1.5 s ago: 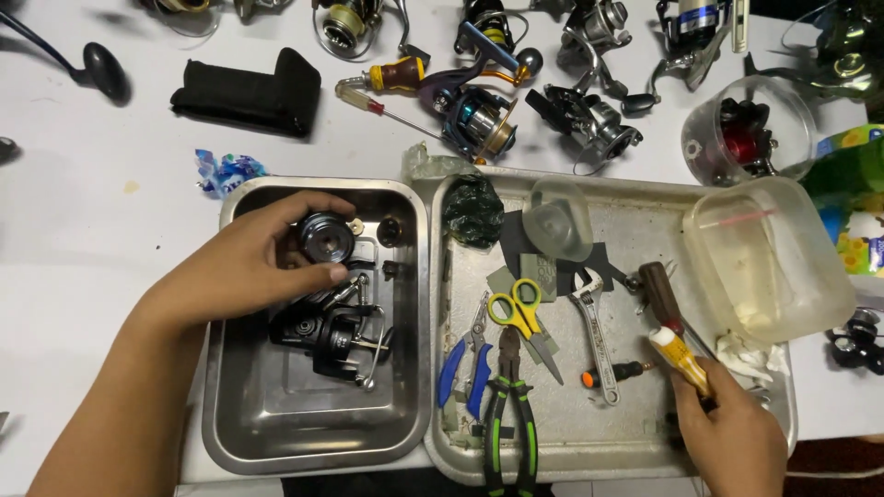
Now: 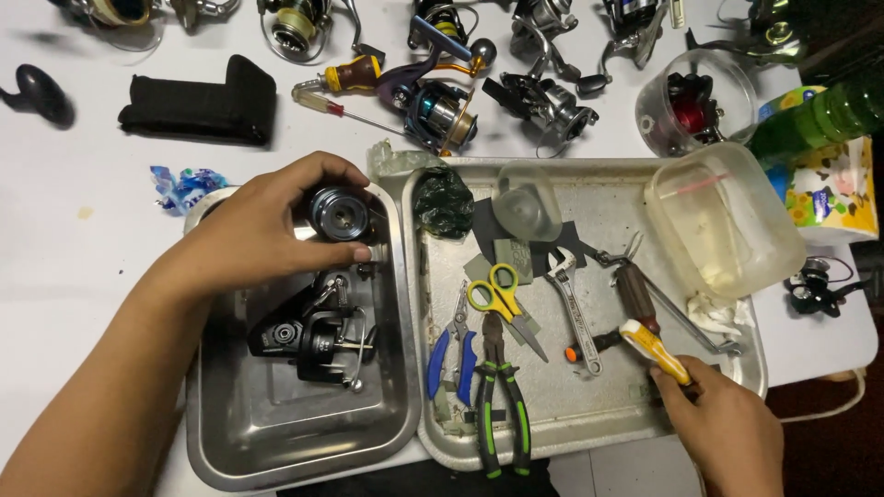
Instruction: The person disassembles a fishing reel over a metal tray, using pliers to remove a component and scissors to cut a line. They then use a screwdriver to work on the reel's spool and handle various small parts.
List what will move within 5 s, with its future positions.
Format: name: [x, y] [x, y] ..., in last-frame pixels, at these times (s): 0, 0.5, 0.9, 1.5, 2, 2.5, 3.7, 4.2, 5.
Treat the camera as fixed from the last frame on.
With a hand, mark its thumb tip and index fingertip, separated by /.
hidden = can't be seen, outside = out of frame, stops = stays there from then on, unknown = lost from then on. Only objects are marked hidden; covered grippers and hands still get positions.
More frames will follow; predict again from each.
dark metal reel spool: [338, 214] [342, 223] [343, 220] [346, 227] [344, 232] [341, 238] [317, 180] [329, 191] [360, 234]
yellow and white toothbrush: [658, 353] [694, 326] [680, 325] [664, 329] [665, 329] [665, 341] stops
left hand: [362, 259]/[363, 189] [372, 260]/[381, 198] [371, 257]/[382, 199] [376, 268]/[383, 210] [371, 277]/[383, 208] [363, 284]/[378, 204] [259, 139]/[338, 140] [303, 182]/[332, 133] [391, 257]/[356, 191]
right hand: [659, 377]/[668, 376] [689, 350]/[704, 328] [683, 359]/[689, 329] [672, 359]/[676, 334] [675, 356]/[676, 335] [710, 338]/[719, 323] [367, 279]/[366, 163] [335, 243]/[330, 165] [364, 265]/[383, 172]

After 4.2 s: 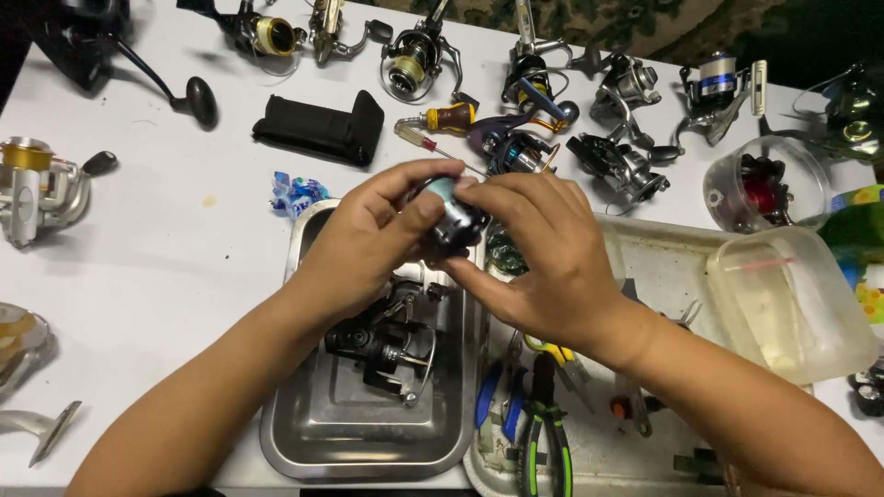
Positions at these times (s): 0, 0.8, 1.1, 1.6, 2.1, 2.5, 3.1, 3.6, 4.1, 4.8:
dark metal reel spool: [453, 215] [469, 256] [473, 258] [471, 249] [472, 244] [468, 246] [463, 248] [351, 283] [341, 280] [361, 257]
brown-handled screwdriver: [696, 362] [696, 362] [696, 362] [696, 362] [696, 362] [696, 362] [696, 362] [696, 362] [696, 362] [688, 387]
left hand: [439, 205]/[459, 168] [492, 280]/[485, 219] [490, 279]/[488, 225] [488, 283]/[488, 216] [460, 256]/[465, 198] [455, 248]/[465, 201] [446, 268]/[458, 206] [335, 304]/[352, 255] [322, 299]/[345, 262] [339, 285]/[354, 256]
right hand: [446, 260]/[463, 194] [461, 284]/[496, 206] [466, 272]/[501, 207] [478, 268]/[519, 201] [469, 279]/[519, 228] [456, 282]/[511, 229] [477, 300]/[526, 206] [811, 390]/[814, 375] [713, 427]/[740, 390] [696, 427]/[724, 394]

